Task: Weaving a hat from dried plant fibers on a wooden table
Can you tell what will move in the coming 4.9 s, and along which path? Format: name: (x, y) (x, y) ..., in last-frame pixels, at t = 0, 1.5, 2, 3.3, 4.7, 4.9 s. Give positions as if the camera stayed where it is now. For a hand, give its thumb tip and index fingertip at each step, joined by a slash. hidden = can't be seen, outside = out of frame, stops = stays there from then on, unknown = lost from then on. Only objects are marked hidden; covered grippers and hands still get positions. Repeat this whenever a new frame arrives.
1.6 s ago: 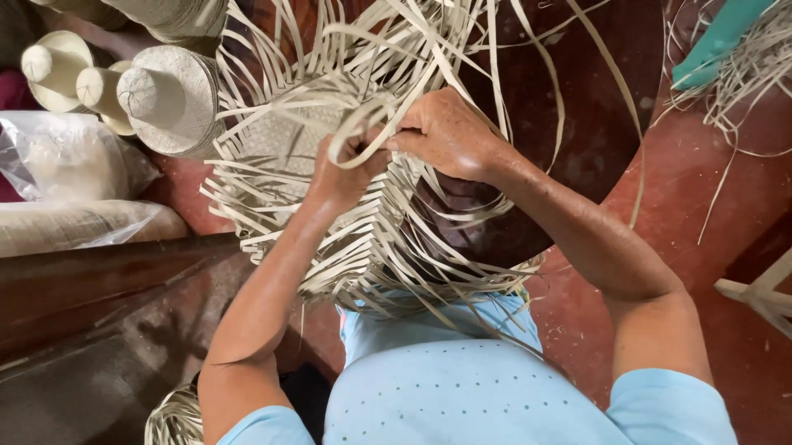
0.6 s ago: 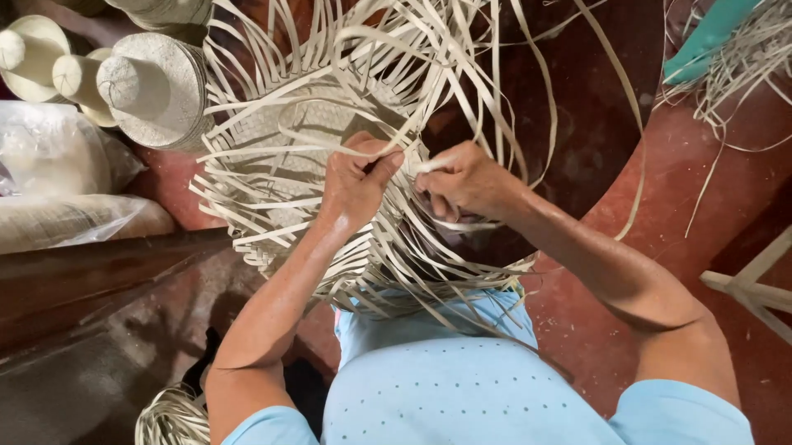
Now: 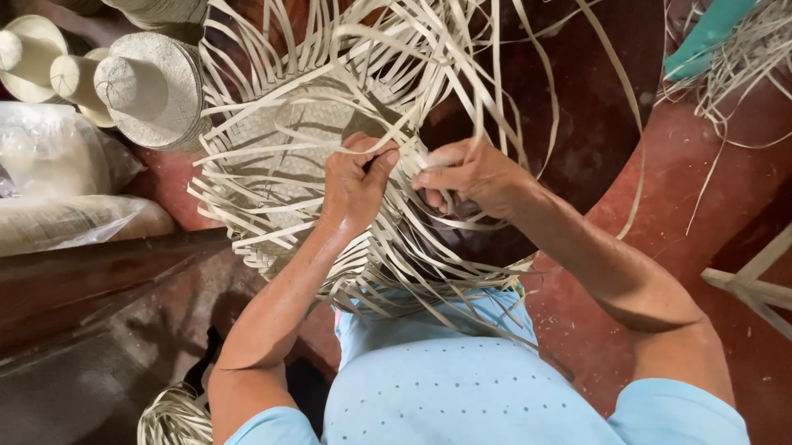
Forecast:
left hand: (397, 154)/(400, 154) (396, 150)/(394, 157) (399, 152)/(398, 163) (400, 148)/(382, 164) (410, 157)/(402, 161) (402, 147)/(394, 159)
right hand: (414, 183)/(425, 185) (400, 121)/(411, 122) (421, 171)/(425, 167) (403, 113)/(411, 119) (426, 136)/(419, 129) (418, 137)/(413, 127)

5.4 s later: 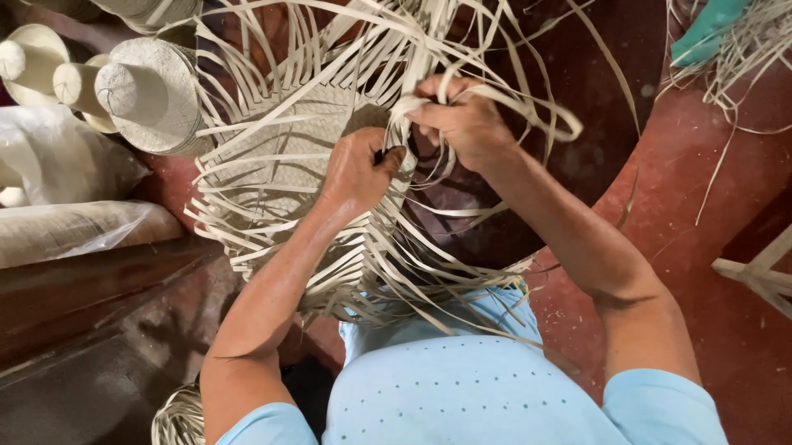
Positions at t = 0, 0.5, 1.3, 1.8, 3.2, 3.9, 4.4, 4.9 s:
partly woven straw hat with loose fiber strands: (329, 173) (328, 176) (331, 174) (337, 157) (341, 136) (339, 137) (367, 122) (346, 172)
left hand: (396, 152)/(389, 163) (400, 155)/(393, 171) (362, 108)/(369, 114) outside (438, 113)/(434, 128) (305, 216)/(282, 211) (289, 152)/(290, 144) (303, 183)/(306, 151)
right hand: (410, 111)/(411, 113) (454, 218)/(472, 171) (445, 209)/(439, 208) (460, 215)/(457, 205) (410, 142)/(409, 149) (409, 90)/(415, 86) (437, 54)/(451, 27) (402, 222)/(414, 147)

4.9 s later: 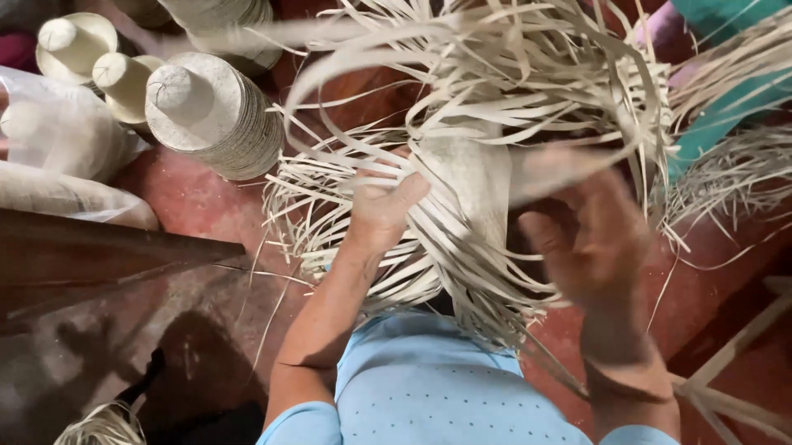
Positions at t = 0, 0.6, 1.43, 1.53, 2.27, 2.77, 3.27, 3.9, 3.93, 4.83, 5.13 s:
partly woven straw hat with loose fiber strands: (458, 179) (444, 158) (447, 160) (459, 160) (450, 144) (395, 153) (404, 171) (424, 162) (424, 163) (445, 166) (437, 159)
left hand: (423, 179)/(428, 158) (277, 42)/(272, 44) (407, 131)/(416, 53) (419, 111)/(490, 53) outside outside (464, 91)/outside (363, 14)/(361, 11) (364, 14)/(362, 12) (304, 209)/(274, 145) (423, 188)/(400, 149)
right hand: (528, 210)/(550, 159) (466, 238)/(473, 252) (451, 227)/(454, 223) (454, 226)/(466, 231) (520, 127)/(507, 121) (418, 77)/(438, 89) (524, 55)/(486, 21) (627, 147)/(698, 36) (537, 157)/(560, 86) (489, 166)/(452, 145) (495, 259)/(482, 197)

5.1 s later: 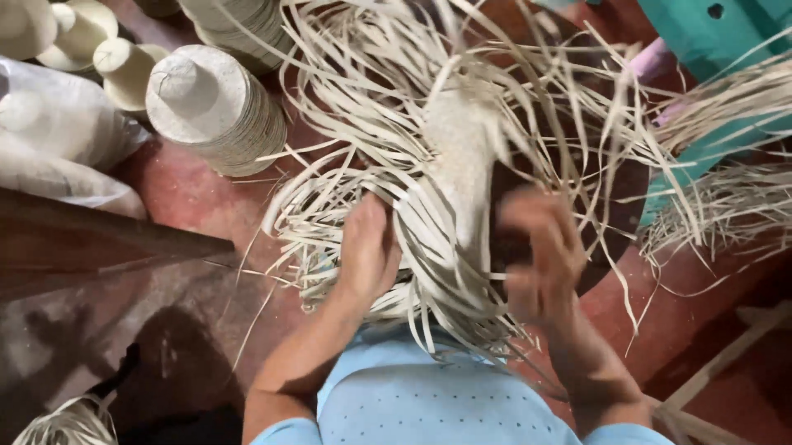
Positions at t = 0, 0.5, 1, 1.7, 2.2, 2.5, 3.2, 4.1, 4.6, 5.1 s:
partly woven straw hat with loose fiber strands: (452, 173) (417, 139) (398, 148) (410, 146) (412, 147) (404, 152) (402, 155) (402, 156) (404, 165) (399, 169)
left hand: (439, 199)/(414, 160) (478, 179)/(459, 178) (431, 182)/(410, 206) (432, 191)/(389, 216) (445, 190)/(414, 228) (434, 186)/(410, 219) (427, 170)/(410, 207) (428, 304)/(426, 295) (406, 212)/(404, 222) (401, 219)/(400, 236)
right hand: (501, 272)/(491, 213) (420, 222)/(436, 231) (465, 302)/(466, 242) (600, 109)/(672, 66) (448, 180)/(439, 159) (436, 187)/(418, 171) (427, 198)/(424, 187) (438, 183)/(436, 174) (445, 222)/(455, 237) (405, 236)/(437, 272)

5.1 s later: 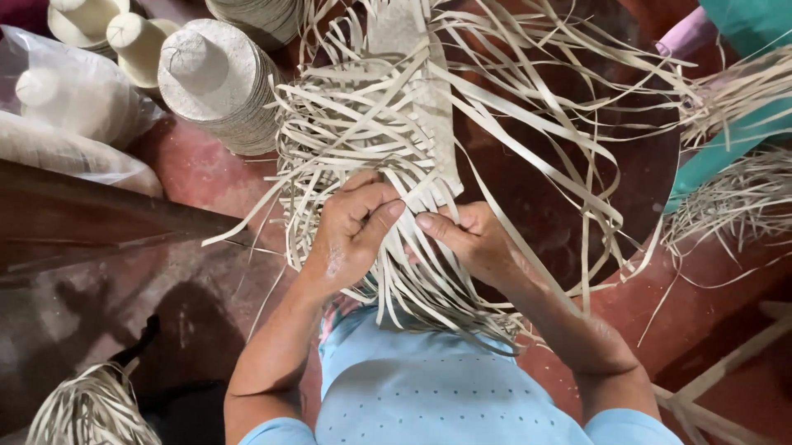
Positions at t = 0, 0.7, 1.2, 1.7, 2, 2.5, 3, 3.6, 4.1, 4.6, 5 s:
left hand: (404, 199)/(403, 217) (420, 197)/(413, 206) (423, 179)/(408, 181) (433, 181)/(422, 182) (423, 170)/(418, 189) (434, 172)/(430, 173) (427, 180)/(427, 191) (427, 189)/(424, 190) (410, 184)/(398, 204) (405, 181)/(408, 198) (428, 176)/(422, 186)
right hand: (409, 217)/(441, 256) (409, 188)/(420, 195) (417, 160)/(407, 169) (419, 162)/(409, 165) (436, 204)/(427, 205) (484, 228)/(491, 231) (443, 220)/(440, 225) (451, 177)/(433, 172) (427, 175)/(469, 179) (425, 225)/(428, 219) (447, 272)/(473, 264)

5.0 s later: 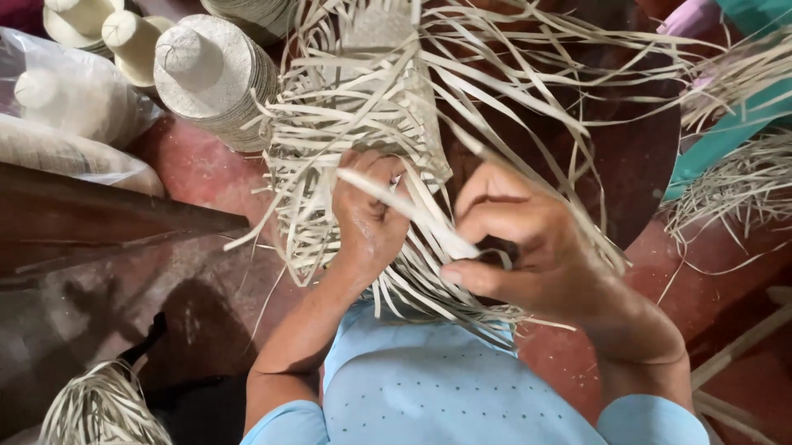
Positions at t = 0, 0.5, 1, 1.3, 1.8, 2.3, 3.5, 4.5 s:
partly woven straw hat with loose fiber strands: (386, 142) (384, 145) (383, 146) (381, 144) (381, 143) (381, 138) (387, 146) (361, 143)
left hand: (417, 168)/(412, 178) (415, 171)/(407, 187) (423, 180)/(406, 199) (415, 166)/(404, 192) (411, 165)/(407, 183) (405, 158)/(401, 190) (441, 173)/(419, 190) (391, 169)/(390, 178)
right hand: (436, 264)/(463, 255) (426, 209)/(432, 220) (442, 168)/(432, 178) (419, 173)/(401, 151) (409, 154)/(397, 147) (420, 207)/(417, 203) (456, 190)/(444, 185) (387, 156)/(376, 131)

